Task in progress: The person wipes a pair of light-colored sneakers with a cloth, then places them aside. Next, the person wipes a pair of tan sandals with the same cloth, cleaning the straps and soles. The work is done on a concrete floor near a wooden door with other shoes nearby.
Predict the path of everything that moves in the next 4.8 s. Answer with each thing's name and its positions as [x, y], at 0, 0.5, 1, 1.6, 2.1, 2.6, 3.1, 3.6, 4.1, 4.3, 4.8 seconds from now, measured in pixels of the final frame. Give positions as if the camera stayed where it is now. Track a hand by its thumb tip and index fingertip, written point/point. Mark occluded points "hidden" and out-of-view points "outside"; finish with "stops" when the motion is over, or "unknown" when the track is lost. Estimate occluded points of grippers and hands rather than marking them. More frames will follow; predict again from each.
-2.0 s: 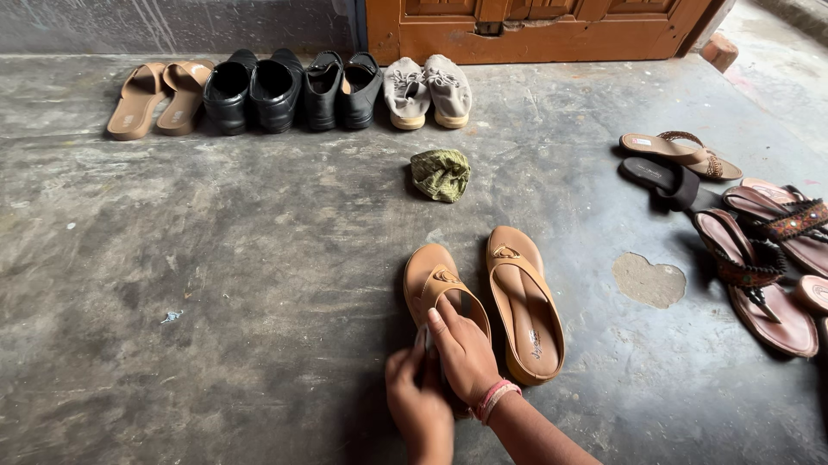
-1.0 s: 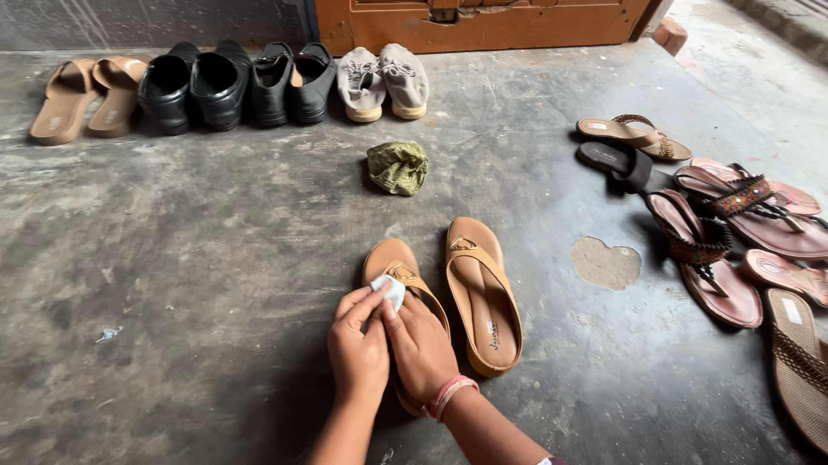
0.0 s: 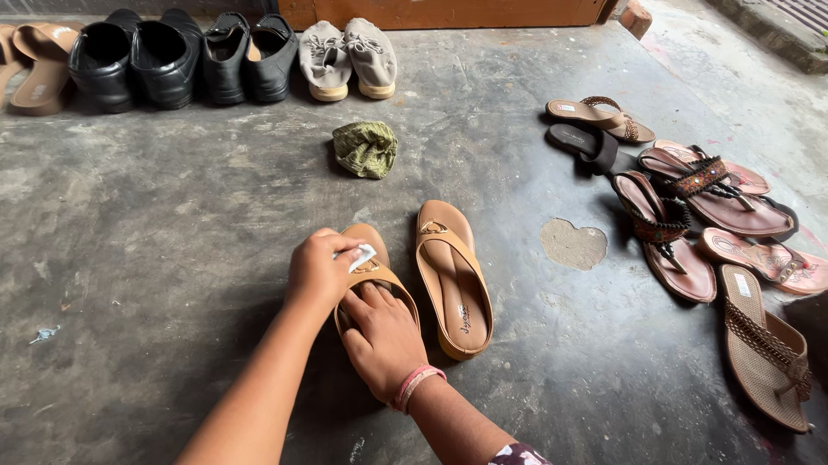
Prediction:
tan thong sandal: [376, 304] [378, 302] [374, 300] [373, 311] [375, 316] [359, 330] [355, 323] [350, 329] [333, 355] [308, 365] [322, 351]
small white wiping cloth: [360, 256] [388, 265] [381, 276] [323, 315] [424, 295] [351, 277] [374, 292] [373, 319] [426, 344] [438, 295] [339, 256]
left hand: [360, 249]/[361, 243] [389, 258]/[391, 250] [379, 270]/[383, 262] [319, 306]/[316, 298] [395, 320]/[363, 288] [365, 338]/[347, 285] [363, 335]/[339, 287] [357, 344]/[328, 292] [340, 353]/[335, 315] [333, 368]/[342, 356] [349, 375]/[348, 351]
right hand: [352, 333]/[344, 306] [351, 330]/[349, 308] [348, 331]/[347, 312] [359, 328]/[348, 307] [436, 285]/[430, 259] [364, 294]/[353, 263] [384, 316]/[372, 282] [379, 344]/[375, 311] [450, 354]/[415, 338] [467, 304]/[436, 282] [351, 266]/[331, 257]

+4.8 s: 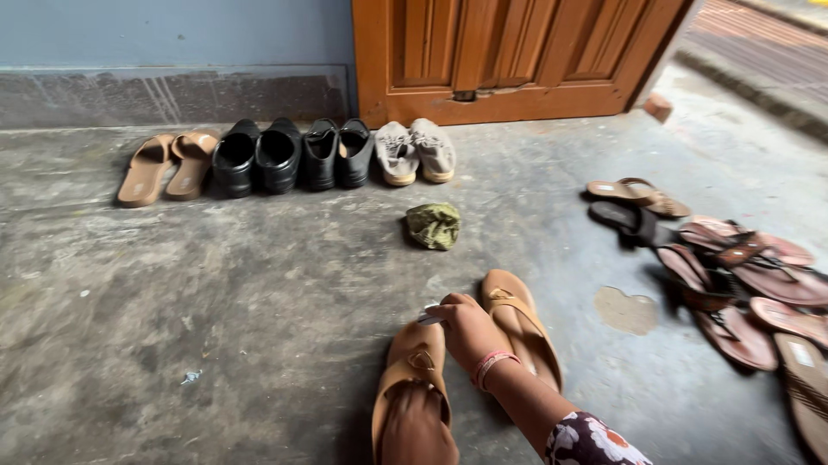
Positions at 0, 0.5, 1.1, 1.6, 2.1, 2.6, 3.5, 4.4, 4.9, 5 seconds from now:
tan thong sandal: [413, 398] [413, 401] [414, 412] [412, 415] [411, 414] [408, 403] stops
small white wiping cloth: [430, 314] [414, 320] [408, 333] [387, 354] [400, 335] [421, 337] [428, 347] [405, 409] [401, 387] [400, 383]
left hand: [437, 419]/[434, 398] [438, 423]/[435, 397] [437, 416]/[438, 396] [435, 416]/[431, 398] [434, 419]/[430, 398] [437, 421]/[434, 409] [433, 416]/[432, 404] [433, 452]/[411, 407] [423, 411]/[416, 394] [420, 416]/[411, 388]
right hand: [440, 322]/[422, 315] [412, 346]/[403, 333] [416, 330]/[414, 328] [408, 343]/[396, 342] [423, 336]/[404, 315] [439, 354]/[438, 354] [443, 368]/[441, 367] [444, 409]/[425, 353] [439, 397]/[426, 326] [432, 393]/[427, 326]

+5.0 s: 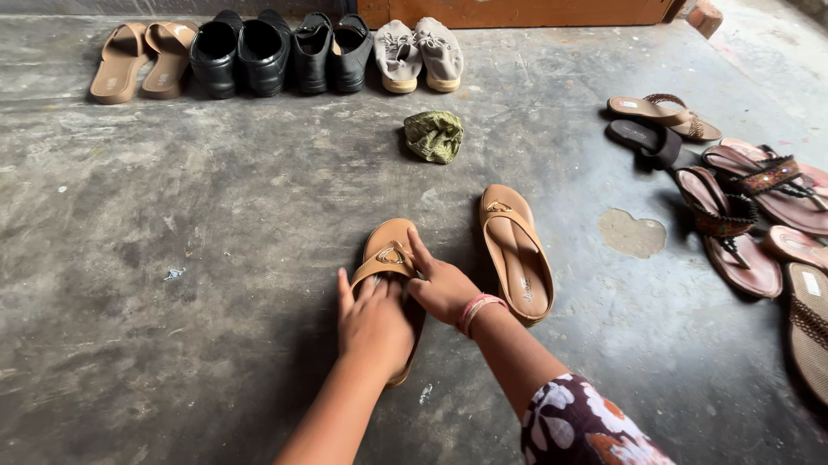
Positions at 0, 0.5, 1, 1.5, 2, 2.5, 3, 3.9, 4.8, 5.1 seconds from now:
tan thong sandal: [387, 297] [388, 301] [385, 299] [383, 303] [383, 307] [371, 278] [373, 275] [389, 292] [398, 277] [423, 280]
small white wiping cloth: [384, 276] [376, 260] [388, 346] [396, 361] [392, 347] [259, 299] [336, 185] [409, 206] [351, 227] [395, 216]
left hand: [401, 307]/[395, 284] [390, 310]/[390, 289] [401, 375]/[393, 326] [393, 393]/[397, 347] [397, 380]/[397, 348] [253, 305]/[252, 276] [306, 176]/[323, 157] [399, 208]/[407, 200] [361, 222]/[364, 209] [395, 221]/[397, 204]
right hand: [415, 288]/[415, 226] [404, 285]/[392, 245] [395, 298]/[392, 245] [396, 303]/[390, 250] [395, 303]/[403, 248] [385, 267]/[405, 230] [386, 305]/[393, 259] [403, 244]/[405, 205] [428, 236]/[434, 192] [426, 221]/[450, 224]

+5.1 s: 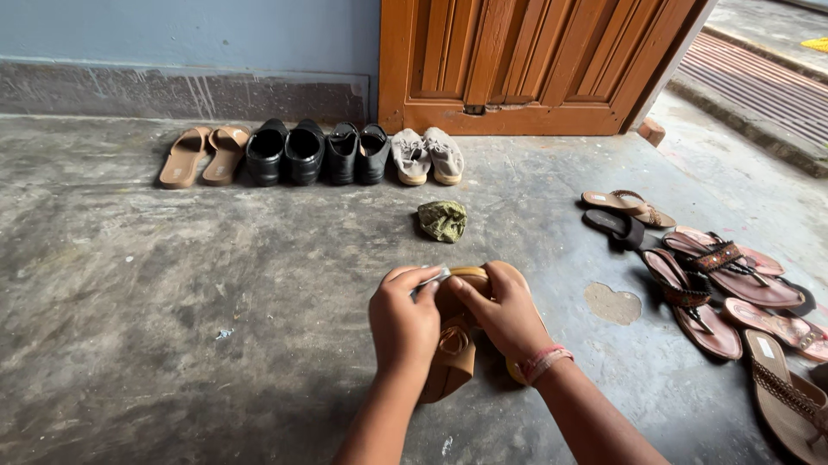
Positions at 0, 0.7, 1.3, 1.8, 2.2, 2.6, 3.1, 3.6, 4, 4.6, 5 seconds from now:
tan thong sandal: [453, 332] [445, 333] [461, 303] [465, 295] [457, 294] [453, 293] [443, 291] [466, 323] [467, 361] [469, 364] [475, 366]
small white wiping cloth: [432, 279] [408, 303] [440, 284] [435, 278] [426, 302] [419, 301] [404, 317] [405, 320] [418, 319] stops
left hand: [432, 283]/[433, 270] [407, 303]/[412, 284] [431, 288]/[438, 274] [454, 276]/[442, 263] [420, 295]/[422, 291] [417, 287]/[422, 279] [409, 316]/[414, 306] [403, 316]/[411, 306] [423, 322]/[423, 307] [429, 324]/[426, 316] [419, 324]/[421, 317]
right hand: [455, 284]/[471, 286] [454, 309]/[458, 286] [471, 266]/[484, 275] [475, 264]/[478, 258] [471, 259]/[481, 258] [467, 261]/[480, 260] [460, 253]/[472, 252] [526, 296]/[522, 303] [504, 364]/[500, 351] [450, 380]/[467, 331] [462, 373]/[474, 342]

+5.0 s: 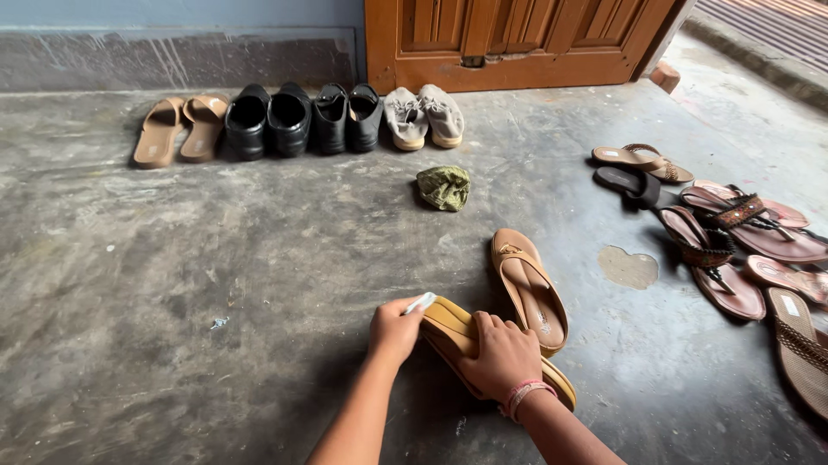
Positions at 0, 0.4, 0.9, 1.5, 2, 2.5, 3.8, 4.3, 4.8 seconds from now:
tan thong sandal: [481, 351] [424, 284] [432, 284] [422, 300] [437, 301] [441, 300] [344, 288] stops
tan thong sandal: [528, 291] [528, 291] [528, 291] [528, 291] [528, 291] [528, 291] [528, 291] [507, 297] [470, 326]
small white wiping cloth: [419, 304] [399, 227] [421, 245] [394, 281] [419, 295] [402, 293] [348, 297] [406, 318] [426, 322]
left hand: [419, 306]/[421, 299] [399, 233]/[399, 224] [424, 249]/[421, 239] [391, 281]/[396, 279] [419, 303]/[426, 291] [402, 302]/[406, 288] [350, 289]/[341, 280] [390, 295]/[404, 308] [422, 311]/[427, 312]
right hand: [467, 357]/[478, 323] [430, 305]/[444, 262] [421, 289]/[438, 247] [428, 310]/[441, 252] [462, 315]/[466, 262] [468, 309]/[474, 257] [443, 311]/[447, 292] [497, 327]/[533, 284] [462, 331]/[466, 317]

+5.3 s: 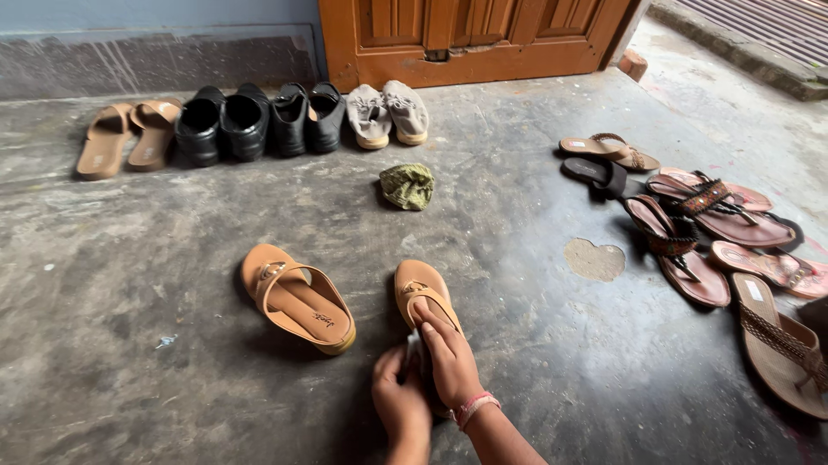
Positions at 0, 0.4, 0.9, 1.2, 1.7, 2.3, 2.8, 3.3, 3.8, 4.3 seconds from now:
tan thong sandal: [431, 332] [426, 315] [422, 303] [426, 302] [425, 299] [426, 296] [430, 292] [433, 291] stops
small white wiping cloth: [414, 346] [399, 319] [400, 285] [410, 324] [405, 307] [402, 298] [412, 272] [412, 260] [421, 260] [408, 256]
left hand: [413, 355]/[409, 345] [408, 329]/[402, 316] [403, 295]/[398, 288] [416, 326]/[414, 314] [410, 317]/[404, 310] [402, 313]/[400, 296] [396, 277]/[408, 258] [396, 259]/[415, 248] [407, 257]/[425, 251] [396, 254]/[415, 247]
right hand: [428, 326]/[418, 306] [417, 312]/[412, 293] [415, 300]/[414, 278] [418, 296]/[417, 272] [418, 296]/[419, 271] [414, 297]/[417, 272] [415, 294]/[416, 273] [410, 319]/[412, 269] stops

